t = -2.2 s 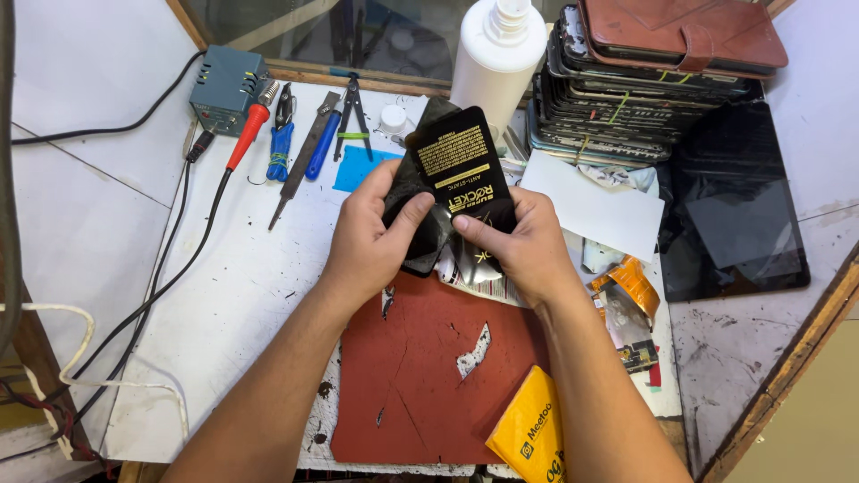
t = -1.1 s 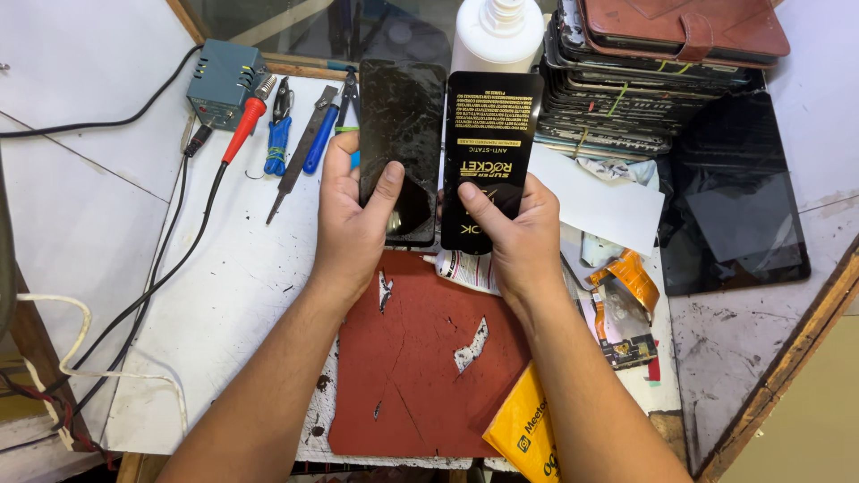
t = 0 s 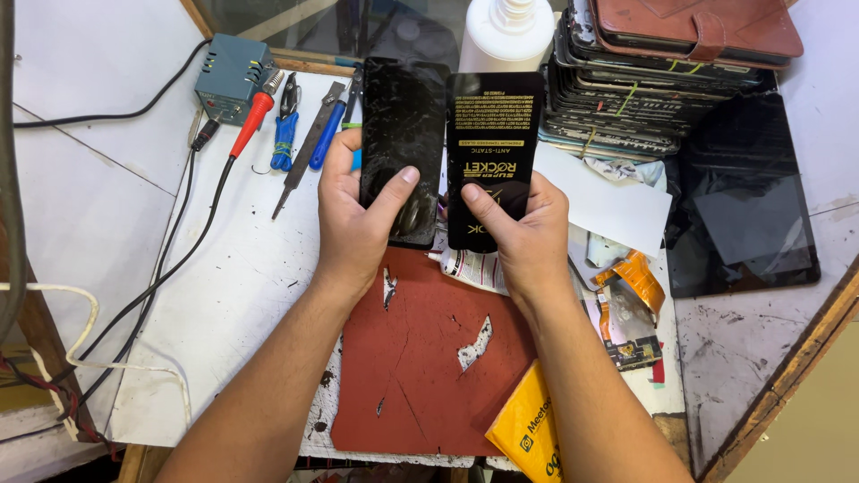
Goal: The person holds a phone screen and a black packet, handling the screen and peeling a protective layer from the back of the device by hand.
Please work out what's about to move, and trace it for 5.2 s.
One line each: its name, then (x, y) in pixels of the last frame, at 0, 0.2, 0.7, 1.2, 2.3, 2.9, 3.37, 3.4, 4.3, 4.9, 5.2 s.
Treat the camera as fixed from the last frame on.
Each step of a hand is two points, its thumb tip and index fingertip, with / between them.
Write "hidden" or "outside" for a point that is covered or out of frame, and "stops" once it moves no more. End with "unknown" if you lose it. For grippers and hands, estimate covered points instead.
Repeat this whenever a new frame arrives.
black phone with cracked screen: (403, 150) (405, 150) (414, 162) (411, 157) (425, 168) (416, 155) (419, 175) (417, 170) (421, 165) (412, 162) (431, 158)
black screen-protector sheet with gold print: (493, 161) (479, 167) (475, 173) (476, 172) (482, 178) (478, 177) (476, 185) (480, 182) (481, 177) (475, 178) (500, 170)
left hand: (417, 176)/(390, 141) (410, 172)/(393, 140) (426, 184)/(413, 134) (421, 176)/(406, 138) (445, 194)/(429, 136) (432, 182)/(414, 129) (442, 198)/(435, 154) (440, 193)/(432, 151) (438, 187)/(429, 147) (427, 182)/(410, 135) (430, 187)/(414, 142)
right hand: (465, 193)/(468, 178) (459, 197)/(464, 184) (460, 199)/(466, 195) (458, 203)/(463, 192) (468, 209)/(465, 203) (459, 201)/(456, 197) (462, 212)/(460, 206) (462, 210)/(459, 203) (467, 204)/(461, 195) (505, 172)/(489, 180) (490, 181)/(485, 171)

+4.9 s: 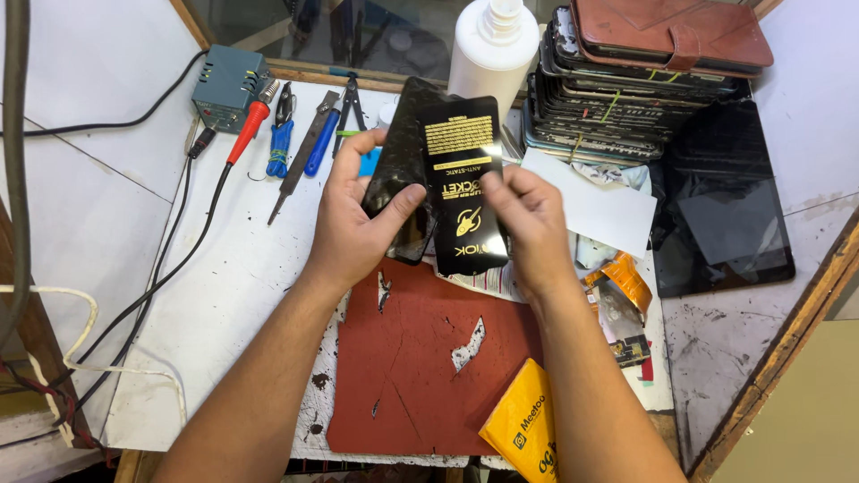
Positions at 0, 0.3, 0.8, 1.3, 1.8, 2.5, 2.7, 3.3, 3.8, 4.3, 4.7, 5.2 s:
black phone with cracked screen: (404, 169) (422, 165) (432, 185) (429, 192) (427, 198) (432, 171) (404, 166) (383, 198) (389, 214) (391, 225) (384, 225) (385, 237)
black screen-protector sheet with gold print: (464, 184) (488, 176) (482, 178) (477, 183) (478, 187) (510, 165) (509, 164) (464, 205) (459, 214) (459, 218) (449, 224) (451, 232)
left hand: (418, 188)/(402, 143) (422, 192)/(405, 149) (433, 210)/(426, 160) (432, 218)/(426, 153) (431, 223)/(429, 154) (426, 206)/(416, 171) (376, 163)/(374, 155) (369, 151)/(334, 120) (388, 162)/(374, 134) (394, 167)/(387, 139) (365, 151)/(341, 128) (384, 162)/(381, 152)
right hand: (493, 178)/(478, 186) (479, 186)/(474, 177) (475, 192)/(474, 174) (471, 198)/(471, 180) (474, 196)/(474, 177) (499, 174)/(501, 159) (497, 177)/(499, 159) (453, 217)/(454, 182) (451, 203)/(447, 185) (451, 202)/(445, 186) (438, 208)/(432, 191) (439, 209)/(435, 199)

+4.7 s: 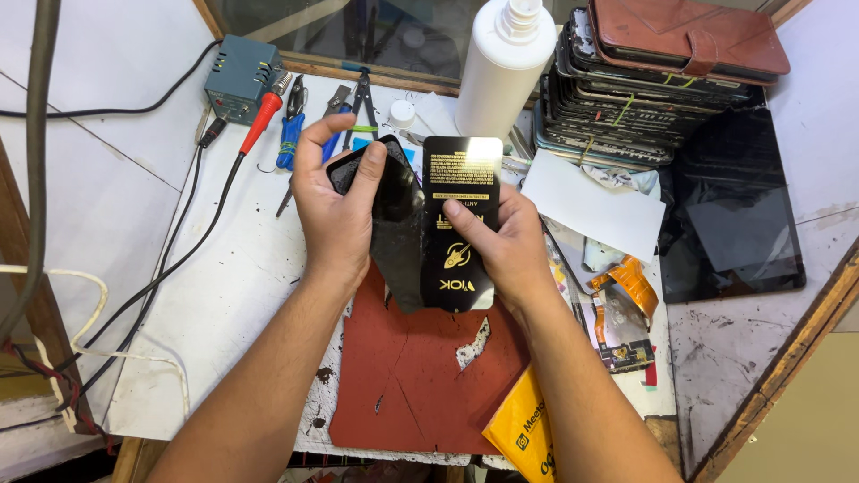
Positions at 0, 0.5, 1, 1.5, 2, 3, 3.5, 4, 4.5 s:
black phone with cracked screen: (395, 221) (395, 234) (404, 246) (402, 251) (407, 266) (412, 238) (410, 248) (408, 255) (408, 262)
black screen-protector sheet with gold print: (460, 223) (462, 231) (472, 226) (474, 228) (485, 215) (476, 191) stops
left hand: (379, 147)/(355, 123) (397, 158)/(394, 148) (414, 172)/(415, 164) (418, 175)/(420, 168) (433, 193)/(434, 186) (400, 160)/(397, 155) (415, 172)/(414, 165) (423, 182)/(423, 175) (430, 191)/(427, 183)
right hand: (450, 206)/(444, 189) (451, 207)/(446, 197) (462, 199)/(455, 191) (463, 201)/(456, 193) (476, 191)/(468, 186) (452, 211)/(448, 212) (454, 212)/(451, 214) (457, 210)/(452, 208) (462, 209)/(458, 204)

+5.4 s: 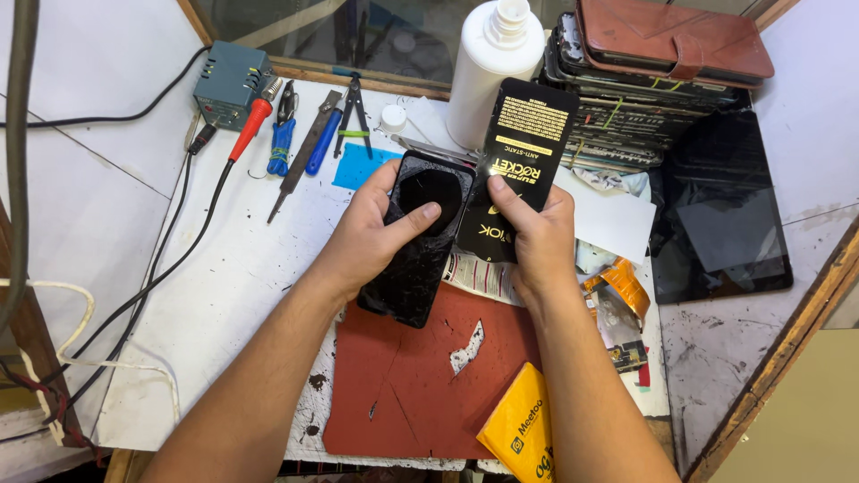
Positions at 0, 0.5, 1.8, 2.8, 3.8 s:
black phone with cracked screen: (416, 239) (414, 241) (411, 225) (420, 249) (402, 261)
black screen-protector sheet with gold print: (518, 172) (515, 177) (497, 186) (513, 217) (506, 234)
left hand: (438, 207)/(440, 172) (440, 217)/(443, 183) (430, 192)/(426, 163) (443, 223)/(440, 164) (436, 246)/(444, 196)
right hand: (495, 181)/(490, 179) (491, 191)/(488, 180) (476, 206)/(469, 198) (499, 185)/(489, 183) (488, 207)/(481, 204)

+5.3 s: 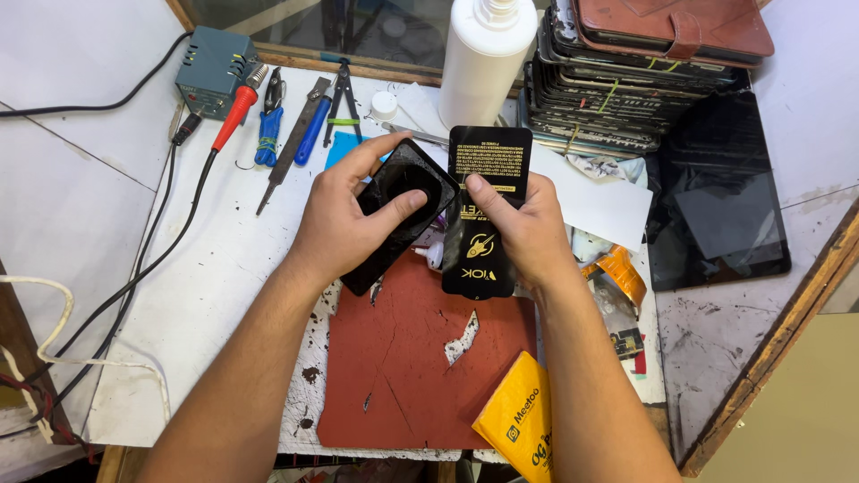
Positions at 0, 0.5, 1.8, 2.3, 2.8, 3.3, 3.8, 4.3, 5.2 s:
black phone with cracked screen: (397, 215) (394, 226) (395, 233) (398, 238) (402, 230) (400, 239) (399, 226) (399, 236) (403, 226)
black screen-protector sheet with gold print: (485, 212) (491, 225) (488, 230) (496, 232) (495, 220) (497, 229) (486, 218) (495, 226) (489, 218)
left hand: (422, 200)/(407, 141) (425, 217)/(421, 149) (425, 220)/(424, 159) (429, 223)/(430, 160) (432, 207)/(421, 143) (431, 225)/(428, 159) (425, 213)/(415, 146) (427, 223)/(423, 154) (428, 213)/(417, 144)
right hand: (474, 181)/(464, 185) (471, 194)/(464, 196) (466, 196)/(460, 196) (474, 201)/(467, 198) (480, 181)/(473, 189) (478, 192)/(472, 196) (478, 175)/(468, 186) (473, 191)/(468, 194) (481, 175)/(472, 177)

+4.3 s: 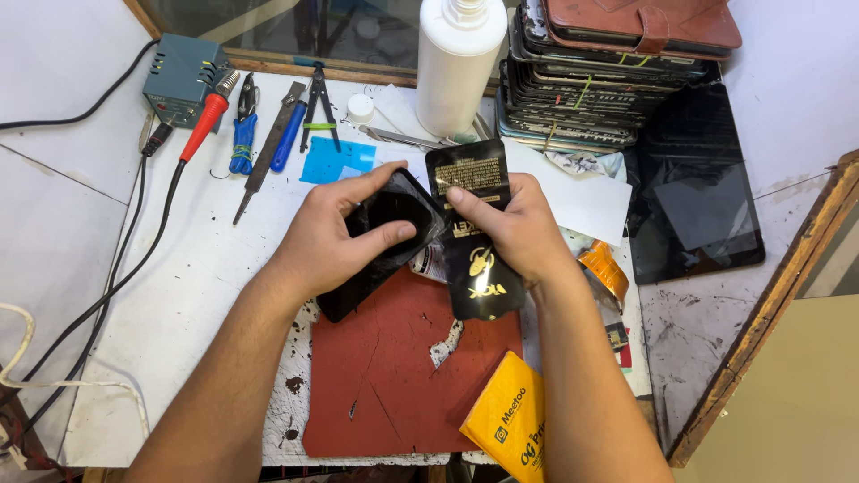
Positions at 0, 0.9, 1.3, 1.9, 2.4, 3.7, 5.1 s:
black phone with cracked screen: (380, 241) (383, 232) (379, 245) (368, 245) (373, 233) (379, 223) (334, 193)
black screen-protector sheet with gold print: (476, 228) (470, 220) (476, 233) (465, 234) (463, 222) (469, 211) (410, 119)
white printed glue tube: (429, 266) (429, 266) (429, 266) (429, 266) hidden hidden (443, 252)
left hand: (408, 228)/(401, 159) (407, 218)/(394, 148) (408, 235)/(407, 170) (399, 233)/(398, 170) (398, 217)/(389, 150) (402, 210)/(388, 141) (346, 157)/(322, 102)
right hand: (453, 194)/(449, 197) (460, 178)/(451, 180) (452, 195)/(447, 198) (442, 201)/(437, 208) (445, 186)/(440, 193) (457, 176)/(448, 181) (423, 272)/(423, 219)

